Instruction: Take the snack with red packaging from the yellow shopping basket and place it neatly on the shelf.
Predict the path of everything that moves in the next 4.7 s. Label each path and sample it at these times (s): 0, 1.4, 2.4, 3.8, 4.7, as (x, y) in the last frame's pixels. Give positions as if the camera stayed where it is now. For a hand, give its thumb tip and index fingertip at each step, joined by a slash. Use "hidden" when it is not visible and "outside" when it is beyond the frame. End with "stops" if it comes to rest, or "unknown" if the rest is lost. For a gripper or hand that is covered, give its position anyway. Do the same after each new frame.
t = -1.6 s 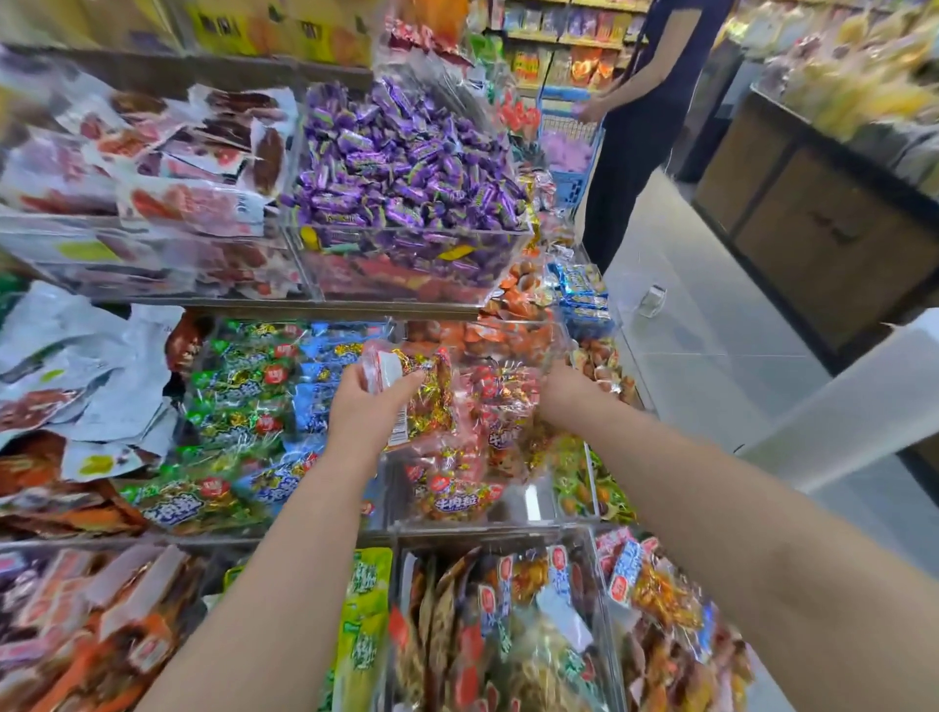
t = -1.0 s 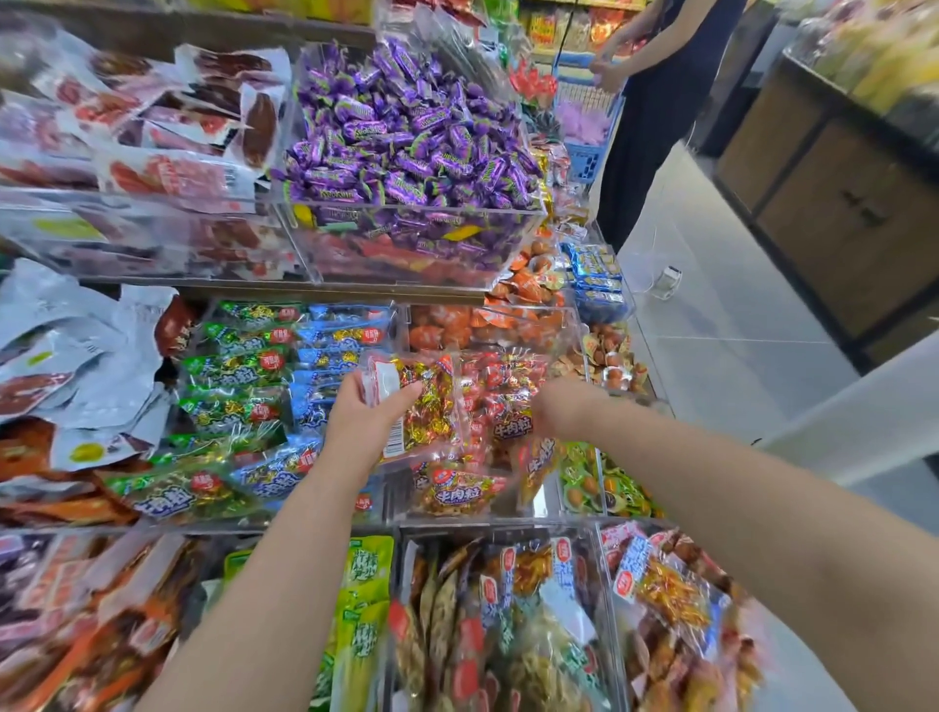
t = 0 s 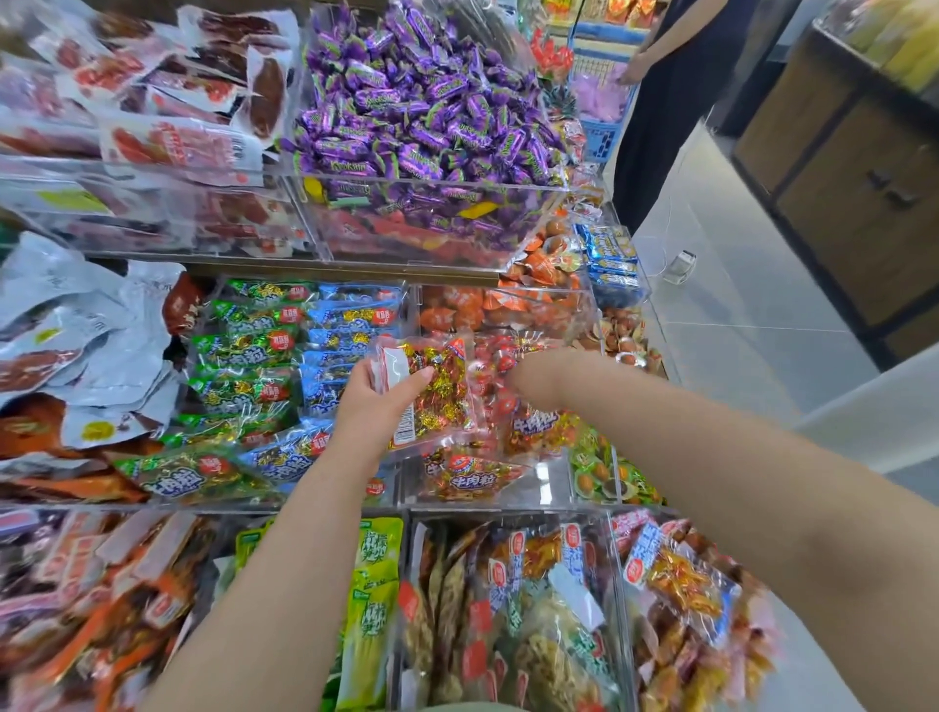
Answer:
red snack packet: (430, 389) (429, 392) (432, 391) (440, 399) (445, 405)
red snack packet: (536, 415) (524, 424) (532, 437) (532, 437) hidden
red snack packet: (472, 477) (472, 477) (446, 468) (550, 377) (528, 422)
left hand: (434, 364)/(403, 356) (431, 370)/(400, 356) (432, 370)/(400, 354) (430, 350)/(416, 356) (424, 361)/(430, 365)
right hand: (539, 381)/(506, 375) (527, 442)/(507, 374) (437, 472)/(438, 454) (572, 363)/(575, 358) (543, 450)/(511, 384)

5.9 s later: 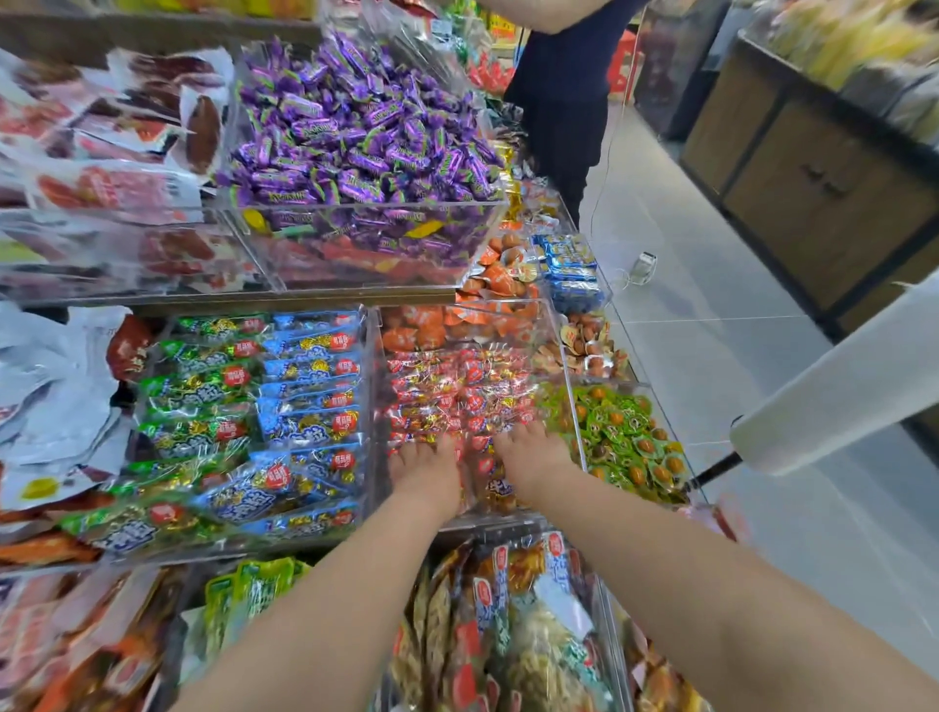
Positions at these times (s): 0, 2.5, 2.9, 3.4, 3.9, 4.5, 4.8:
left hand: (436, 483)/(441, 443) outside outside outside outside outside outside
right hand: (522, 466)/(501, 433) outside outside outside outside outside outside

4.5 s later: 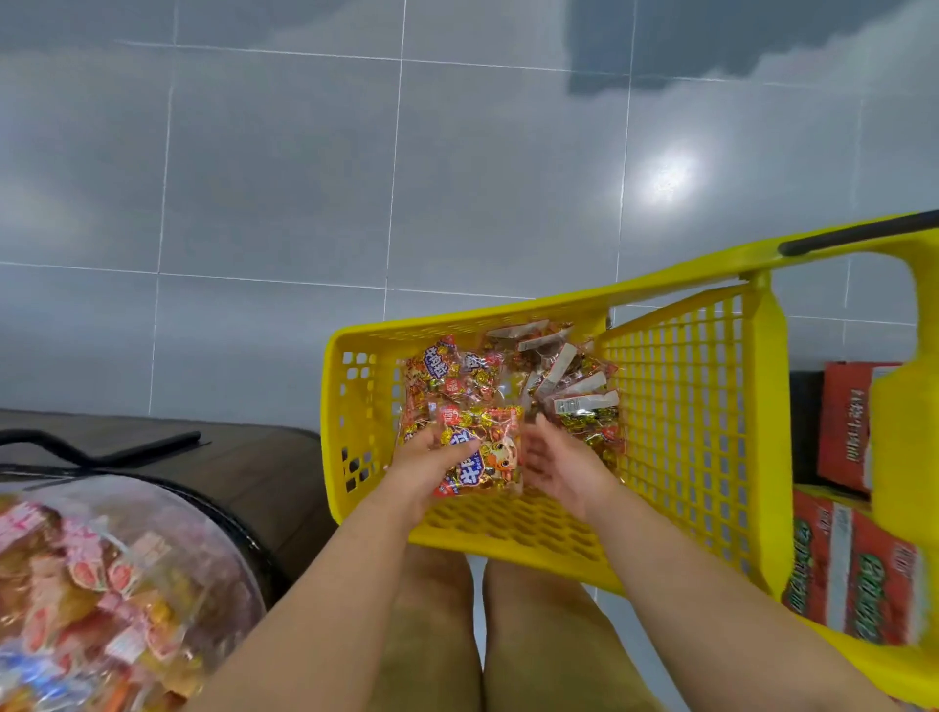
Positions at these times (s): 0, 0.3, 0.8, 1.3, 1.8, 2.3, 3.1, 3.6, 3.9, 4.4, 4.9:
red snack packet: (478, 449) (452, 452) (461, 455) (487, 438) (488, 447) (440, 470) outside outside outside outside outside
red snack packet: (575, 460) (573, 460) (585, 465) (531, 436) (503, 448) (454, 470) outside outside outside outside outside
red snack packet: (585, 413) (585, 413) (585, 413) (585, 413) (578, 410) (541, 417) outside outside outside outside outside
left hand: (480, 440)/(454, 427) (464, 453)/(449, 440) (467, 429)/(444, 420) (520, 391)/(533, 404) (478, 426)/(469, 419) (431, 449)/(415, 440) outside outside outside outside outside
right hand: (532, 421)/(519, 433) (559, 424)/(607, 450) (602, 459)/(606, 451) (522, 487)/(514, 420) (567, 427)/(612, 391) (540, 426)/(559, 392) outside outside outside outside outside

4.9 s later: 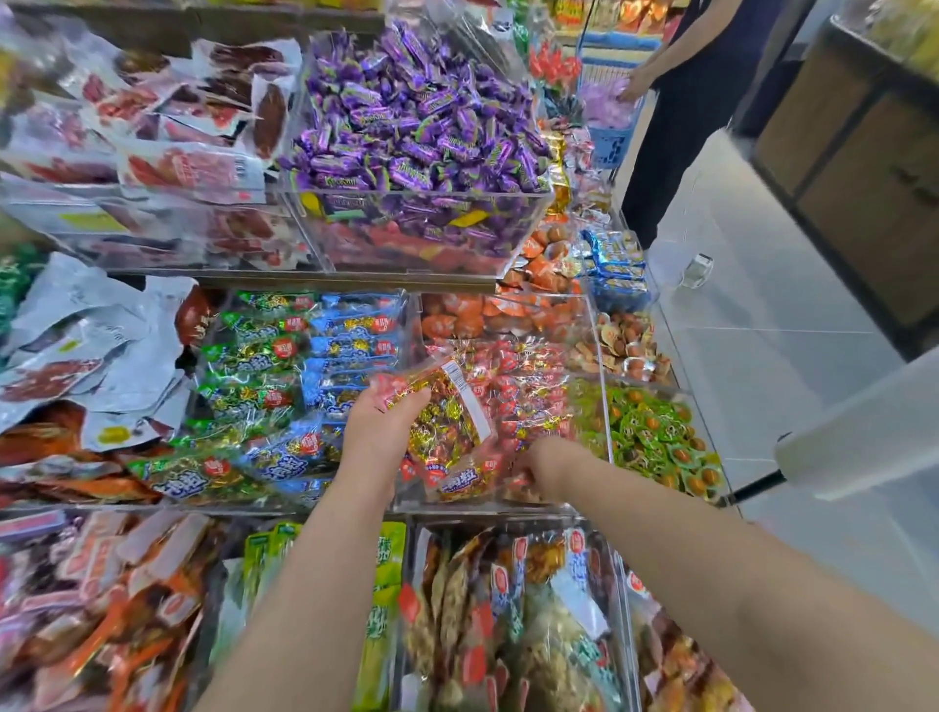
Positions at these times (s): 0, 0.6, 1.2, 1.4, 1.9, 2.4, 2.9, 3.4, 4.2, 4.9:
red snack packet: (434, 417) (415, 398) (414, 389) (421, 386) (436, 395) (384, 380) (395, 392) (396, 394) (404, 387) (399, 377)
red snack packet: (446, 417) (427, 397) (428, 388) (441, 384) (452, 391) (492, 336) (460, 325) (472, 325) (464, 326) (459, 312)
red snack packet: (531, 467) (535, 490) stops
left hand: (430, 382)/(389, 374) (408, 367)/(387, 358) (406, 358)/(397, 351) (412, 358)/(402, 360) (437, 342)/(433, 371) (389, 339)/(369, 346) (398, 360)/(388, 364) (397, 361)/(388, 366) (401, 338)/(390, 354) (396, 336)/(392, 348)
right hand: (543, 477)/(522, 476) (488, 468)/(491, 429) (451, 474)/(453, 465) (479, 422)/(472, 387) (476, 425)/(461, 380) (508, 343)/(511, 329) (479, 324)/(488, 303) (500, 319)/(498, 312) (462, 347)/(499, 307) (440, 319)/(434, 320)

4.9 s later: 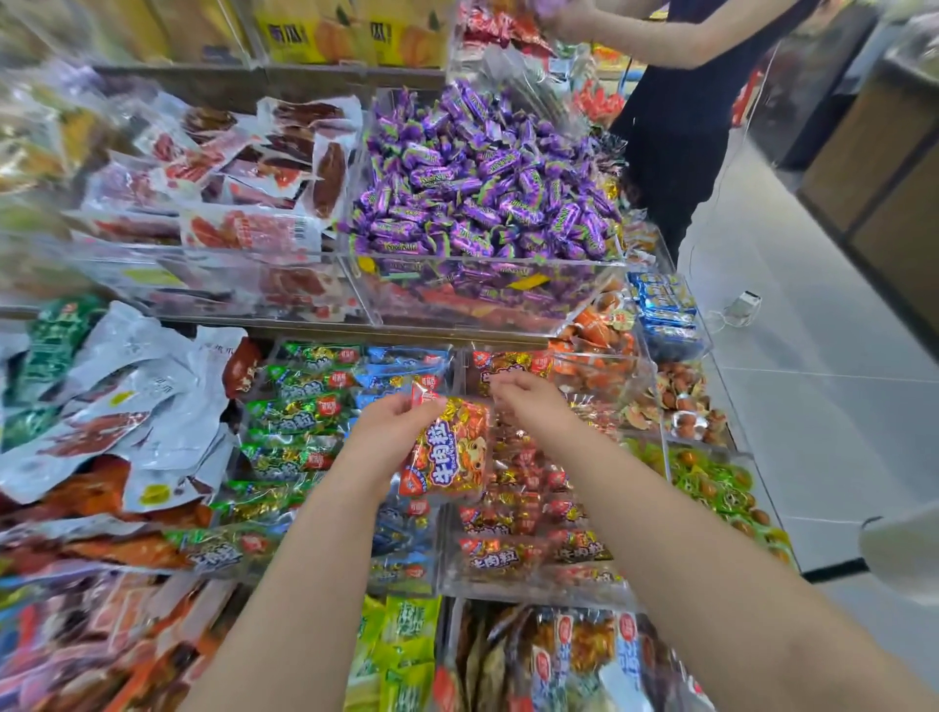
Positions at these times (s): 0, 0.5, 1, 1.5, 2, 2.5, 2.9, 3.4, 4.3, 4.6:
red snack packet: (446, 446) (526, 398) (503, 396) (502, 398) (502, 409) stops
left hand: (445, 403)/(439, 413) (471, 384)/(434, 359) (464, 455)/(418, 371) (460, 457)/(420, 372) (484, 431)/(454, 390) outside outside outside outside outside
right hand: (489, 380)/(482, 379) (532, 405)/(545, 389) (492, 403)/(558, 362) (496, 384)/(547, 376) (584, 452)/(582, 443) outside outside outside outside outside

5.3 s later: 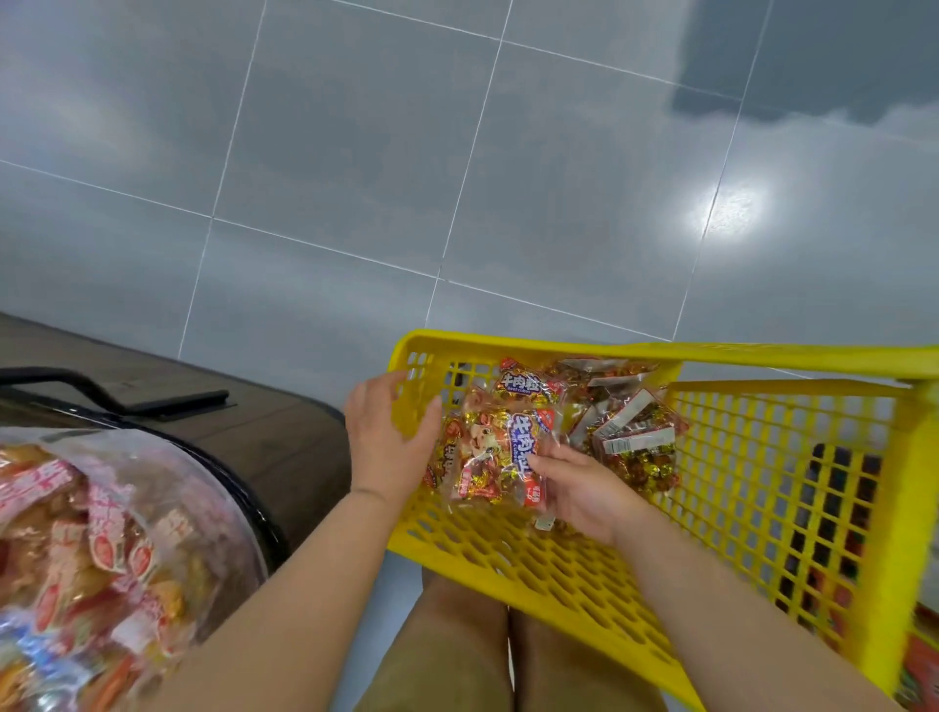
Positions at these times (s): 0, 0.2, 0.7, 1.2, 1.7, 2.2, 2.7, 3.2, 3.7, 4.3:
red snack packet: (499, 455) (494, 460) (451, 457) (484, 460) (498, 458) (504, 459) (438, 510) outside outside outside
red snack packet: (522, 389) (522, 389) (519, 401) (542, 480) (531, 480) (535, 482) (459, 561) outside outside outside
red snack packet: (621, 418) (621, 418) (621, 418) (621, 418) (623, 416) (632, 431) (607, 446) outside outside outside
left hand: (432, 395)/(405, 375) (489, 440)/(480, 423) (443, 428)/(426, 421) (479, 416)/(470, 420) (517, 452)/(484, 433) (526, 449)/(485, 431) (442, 503)/(418, 482) outside outside outside
right hand: (522, 462)/(516, 452) (510, 474)/(499, 463) (531, 402)/(554, 403) (561, 479)/(558, 473) (643, 411)/(664, 383) (644, 423)/(647, 415) (623, 468)/(627, 459) outside outside outside

